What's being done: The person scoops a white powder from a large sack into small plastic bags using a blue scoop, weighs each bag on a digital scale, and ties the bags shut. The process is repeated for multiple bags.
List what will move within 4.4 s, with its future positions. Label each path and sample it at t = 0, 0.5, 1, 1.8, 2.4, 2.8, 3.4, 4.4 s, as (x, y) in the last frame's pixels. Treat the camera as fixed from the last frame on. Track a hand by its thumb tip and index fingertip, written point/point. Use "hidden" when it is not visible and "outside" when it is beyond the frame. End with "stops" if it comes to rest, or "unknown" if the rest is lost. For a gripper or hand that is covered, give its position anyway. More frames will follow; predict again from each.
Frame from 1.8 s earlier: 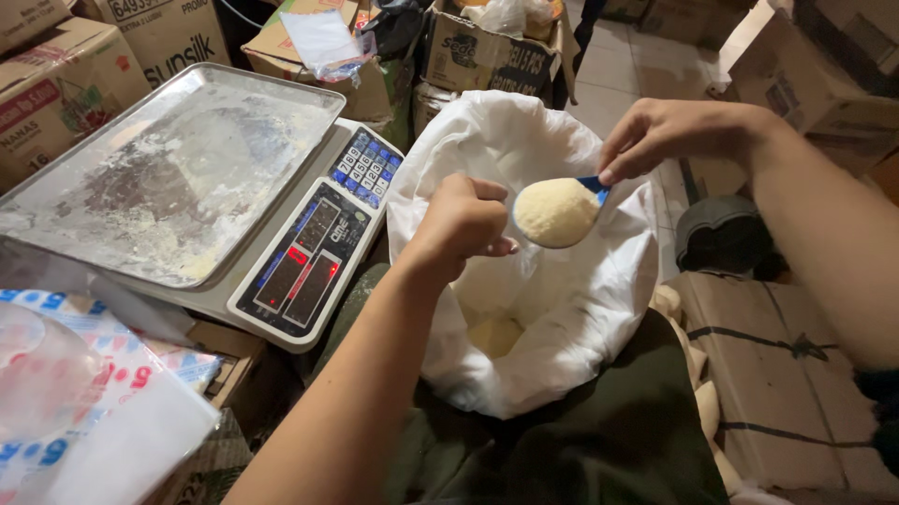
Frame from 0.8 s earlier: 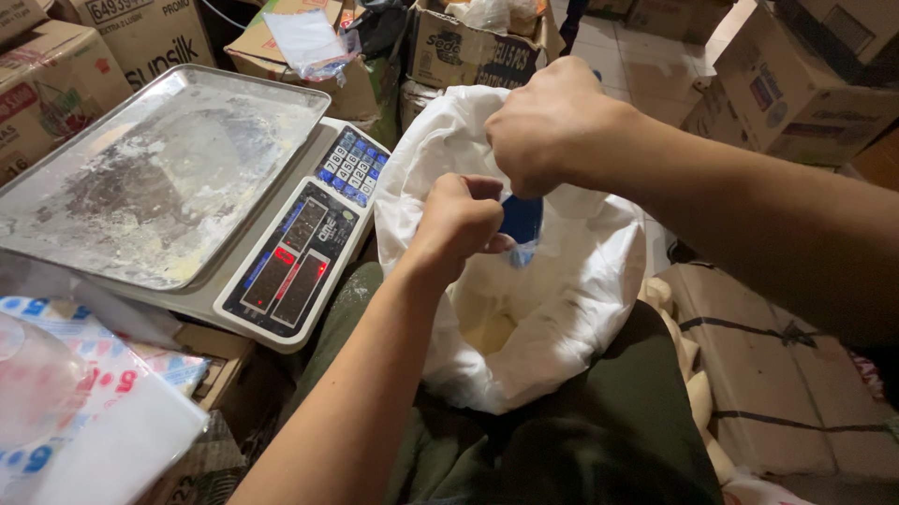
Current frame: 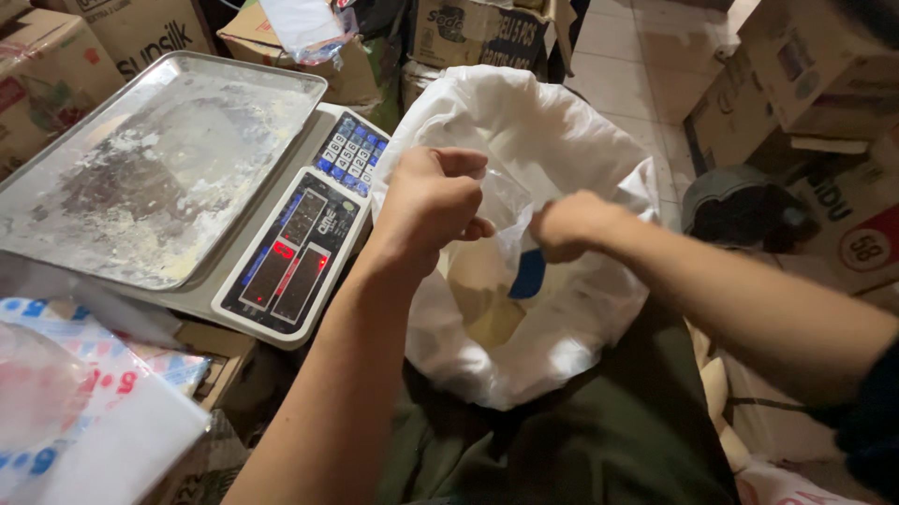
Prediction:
blue plastic scoop: (528, 272) hidden hidden (493, 332) (533, 304) (535, 281) (554, 198) (535, 220)
small clear plastic bag of powder: (486, 255) (484, 251) (477, 257) (464, 262) (461, 258) (465, 261) (484, 276) (508, 288)
left hand: (467, 195)/(482, 162) (457, 201)/(479, 163) (440, 204)/(463, 166) (420, 207)/(445, 171) (409, 209)/(434, 167) (425, 210)/(445, 168) (480, 211)/(491, 200) (504, 222)/(513, 194)
right hand: (556, 248)/(554, 242) (502, 294)/(503, 275) (490, 310)/(488, 298) (517, 313)/(508, 310) (560, 272)/(557, 273) (570, 248)/(569, 254) (605, 162)/(596, 167) (569, 179)/(575, 162)

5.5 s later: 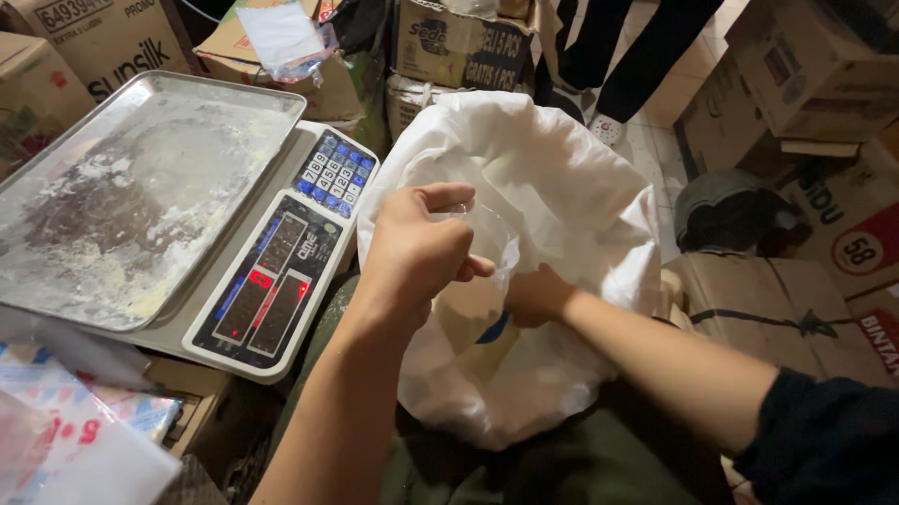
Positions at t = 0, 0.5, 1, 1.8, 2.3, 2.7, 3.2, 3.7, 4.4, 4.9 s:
blue plastic scoop: (493, 328) (485, 342) (481, 370) (505, 349) (550, 307) (565, 239) (501, 274) (525, 252) (483, 383) (483, 383)
small clear plastic bag of powder: (475, 288) (468, 287) (468, 290) (453, 302) (464, 300) (476, 316) (477, 324) (472, 321) (472, 301) (465, 246)
left hand: (451, 241)/(469, 195) (447, 242)/(464, 196) (443, 243)/(457, 198) (414, 246)/(431, 197) (430, 248)/(440, 202) (452, 266)/(459, 217) (461, 267)/(466, 219) (452, 265)/(459, 215) (460, 232)/(474, 176) (465, 117)/(520, 28)
right hand: (521, 314)/(504, 309) (496, 332)/(490, 318) (506, 360)/(500, 356) (542, 312)/(542, 308) (597, 261)/(601, 269) (629, 196)/(620, 200) (529, 205)/(546, 193) (565, 166)/(603, 156) (543, 310)/(533, 311) (547, 214)/(473, 257)

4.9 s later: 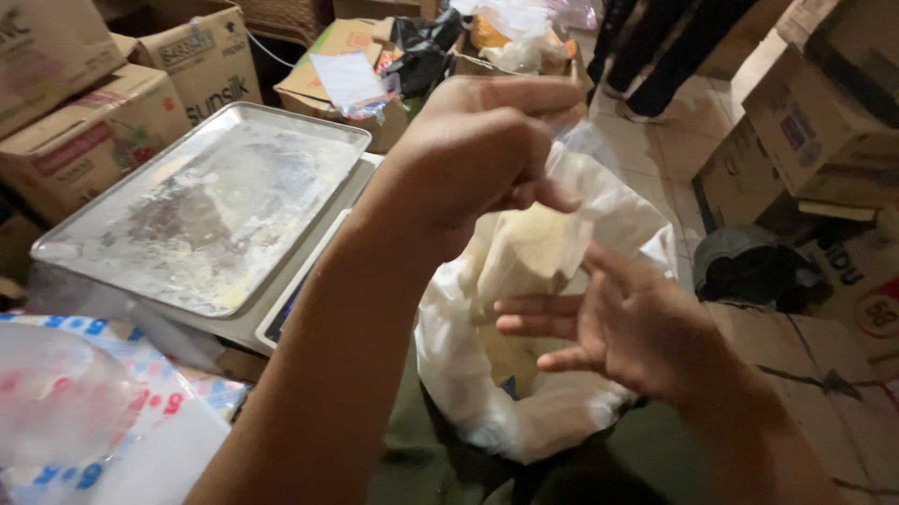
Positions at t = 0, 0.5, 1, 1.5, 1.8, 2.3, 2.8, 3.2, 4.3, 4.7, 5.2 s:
blue plastic scoop: (508, 384) hidden hidden hidden hidden hidden hidden hidden hidden hidden (501, 336)
small clear plastic bag of powder: (534, 245) (474, 153) (383, 85) (267, 162) (233, 187) (217, 186) (193, 194) (219, 211) stops
left hand: (539, 155)/(579, 95) (388, 50)/outside (192, 22)/outside (171, 183)/(181, 128) (200, 221)/(189, 169) (197, 231)/(186, 185) (198, 248)/(191, 198) (244, 261)/(234, 217) (526, 443)/(526, 419) (523, 443)/(523, 429) (517, 442)/(515, 435)
right hand: (587, 237)/(519, 271) (495, 71)/(382, 131) (298, 19)/(234, 46) (227, 121)/(176, 140) (267, 155)/(240, 176) (225, 203)/(226, 206) (284, 206)/(282, 206) (355, 216)/(347, 208) (505, 382)/(510, 383) (503, 376)/(508, 385) (525, 343)/(524, 330)

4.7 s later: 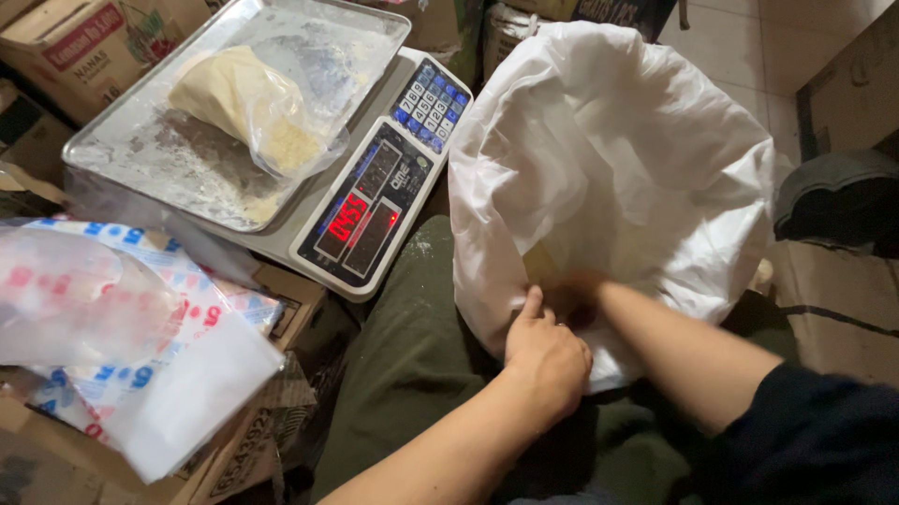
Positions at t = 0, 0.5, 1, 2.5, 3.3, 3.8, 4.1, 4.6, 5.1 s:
blue plastic scoop: hidden (544, 257) (555, 317) (589, 230) (491, 108) (331, 117) (298, 129) (257, 129) (251, 107)
small clear plastic bag of powder: (250, 107) (250, 107) (250, 107) (250, 107) (250, 107) (224, 84) (228, 87) (216, 86) (211, 84)
left hand: (564, 376)/(564, 361) (557, 374)/(555, 365) (558, 379)/(556, 369) (576, 367)/(580, 342) (299, 169)/(250, 148) (215, 146)/(200, 143) (212, 144)/(212, 146) (201, 139)/(208, 137) (202, 134)/(211, 127)
right hand: (542, 299)/(545, 308) (571, 268)/(571, 253) (567, 309)/(556, 311) (633, 213)/(627, 216) (559, 77)/(562, 96) (386, 78)/(407, 97) (348, 92)/(364, 108) (302, 88)/(325, 91) (268, 46)/(283, 38)

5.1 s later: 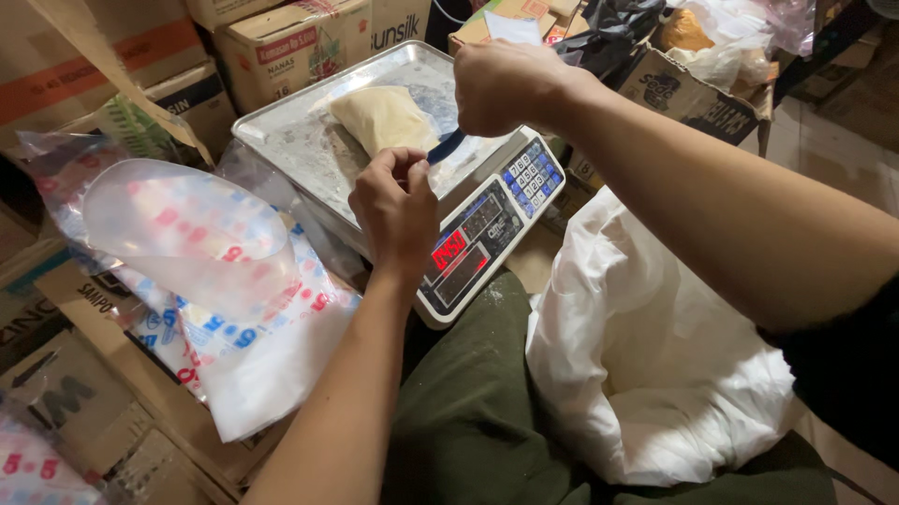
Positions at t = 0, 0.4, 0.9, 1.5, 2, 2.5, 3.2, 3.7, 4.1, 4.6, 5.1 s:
blue plastic scoop: (442, 149) (435, 158) (428, 161) (445, 154) (434, 134) (461, 136) (701, 308) (610, 378) (641, 395) stops
small clear plastic bag of powder: (386, 123) (384, 126) (385, 137) (389, 136) (383, 131) (384, 133) (401, 149) (401, 149) (401, 149) (401, 149) (405, 143)
left hand: (418, 158)/(419, 155) (420, 178)/(374, 169) (443, 196)/(394, 201) (448, 190)/(393, 189) (451, 170)/(395, 167) (446, 181)/(392, 178) (470, 231)/(426, 226) (580, 291)/(549, 289) (532, 280)/(515, 271) (479, 209)/(478, 239) (435, 185)/(414, 181)
right hand: (477, 111)/(486, 108) (473, 125)/(469, 126) (466, 121)/(480, 131) (485, 129)/(481, 148) (498, 145)/(484, 144) (536, 155)/(504, 132) (789, 310)/(767, 300) (635, 384)/(618, 374) (668, 350)/(660, 347) (543, 249)/(519, 206) (451, 181)/(466, 205)

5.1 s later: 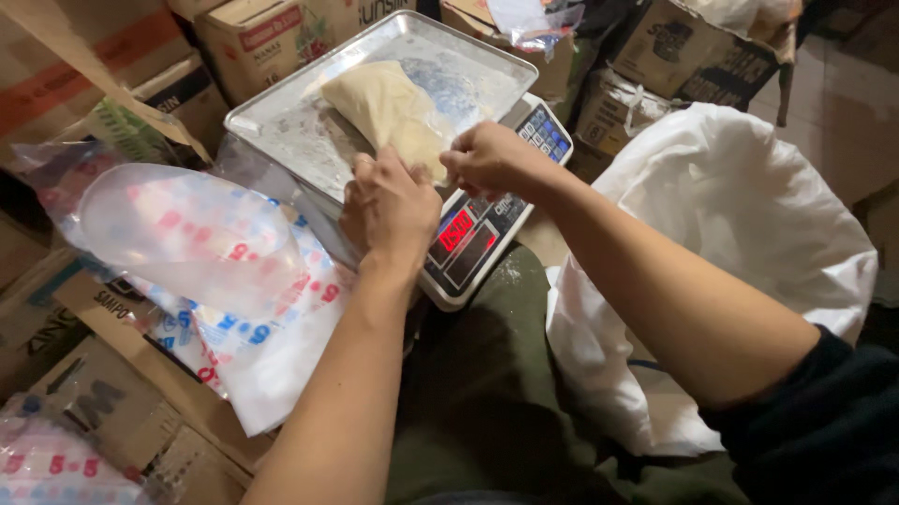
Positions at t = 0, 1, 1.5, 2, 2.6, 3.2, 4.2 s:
small clear plastic bag of powder: (389, 119) (492, 107) (526, 241) (525, 266) (539, 211) (533, 237) (553, 319)
left hand: (423, 165)/(399, 163) outside (552, 113)/(530, 157) (577, 145)/(567, 175) (570, 246)/(566, 203) (563, 216)/(559, 221) (646, 285)/(629, 284)
right hand: (440, 158)/(458, 183) outside (644, 182)/(627, 207) (551, 227)/(566, 162) (558, 198)/(554, 149) (569, 207)/(549, 240) (791, 178)/(812, 198)

